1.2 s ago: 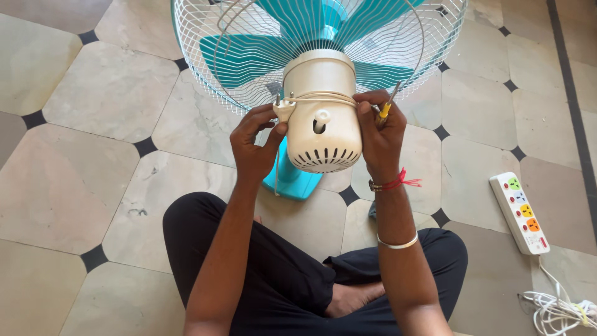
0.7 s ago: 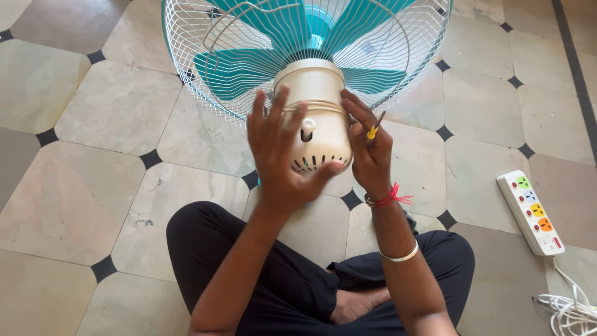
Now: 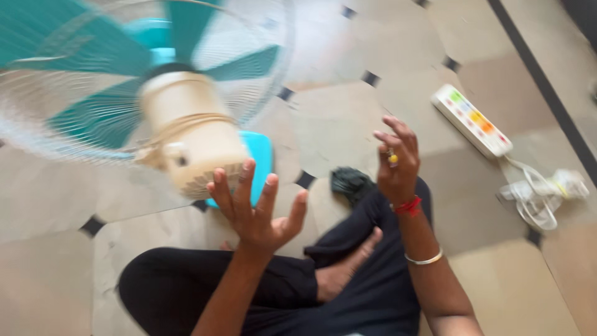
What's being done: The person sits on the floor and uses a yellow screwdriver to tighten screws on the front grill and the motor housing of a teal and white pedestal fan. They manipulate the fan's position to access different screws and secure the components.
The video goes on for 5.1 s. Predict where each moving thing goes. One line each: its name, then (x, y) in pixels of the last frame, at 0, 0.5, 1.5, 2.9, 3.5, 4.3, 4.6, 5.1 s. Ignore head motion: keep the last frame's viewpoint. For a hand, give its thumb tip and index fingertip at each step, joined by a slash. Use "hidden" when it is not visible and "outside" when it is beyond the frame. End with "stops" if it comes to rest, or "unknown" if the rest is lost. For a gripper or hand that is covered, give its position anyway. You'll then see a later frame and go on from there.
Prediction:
yellow screwdriver: (393, 157) (463, 321) (447, 327) hidden outside (437, 174) (490, 197) (448, 192)
white power strip with bundled cord: (472, 121) (472, 121) (472, 121) (472, 121) (472, 121) (472, 121) (433, 101) (420, 87)
dark green cloth: (350, 184) (335, 171) hidden (409, 183) (393, 182) (426, 159) stops
left hand: (298, 188)/(268, 171) (322, 193)/(334, 172) (299, 156)/(302, 150) (382, 191)/(390, 179) (377, 206)/(385, 198) (406, 182)/(408, 173) (417, 157)/(422, 137) (429, 173)/(430, 149)
right hand: (385, 145)/(379, 138) (460, 315)/(466, 307) (449, 328)/(455, 317) outside outside (435, 175)/(440, 165) (473, 185)/(492, 188) (440, 186)/(443, 191)

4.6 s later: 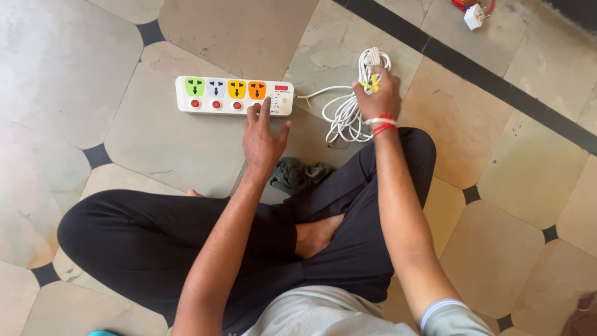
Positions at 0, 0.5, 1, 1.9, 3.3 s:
yellow screwdriver: (374, 83) (340, 114) (338, 143) (342, 120) (349, 120)
white power strip with bundled cord: (235, 96) (204, 87) (206, 95) (206, 88) (223, 102)
left hand: (288, 125)/(269, 102) (313, 132)/(288, 105) (323, 167)/(309, 146) (308, 161)/(309, 157) (341, 159)/(324, 141)
right hand: (353, 86)/(368, 71) (330, 117)/(337, 116) (328, 147)/(333, 146) (336, 128)/(338, 128) (341, 124)/(350, 126)

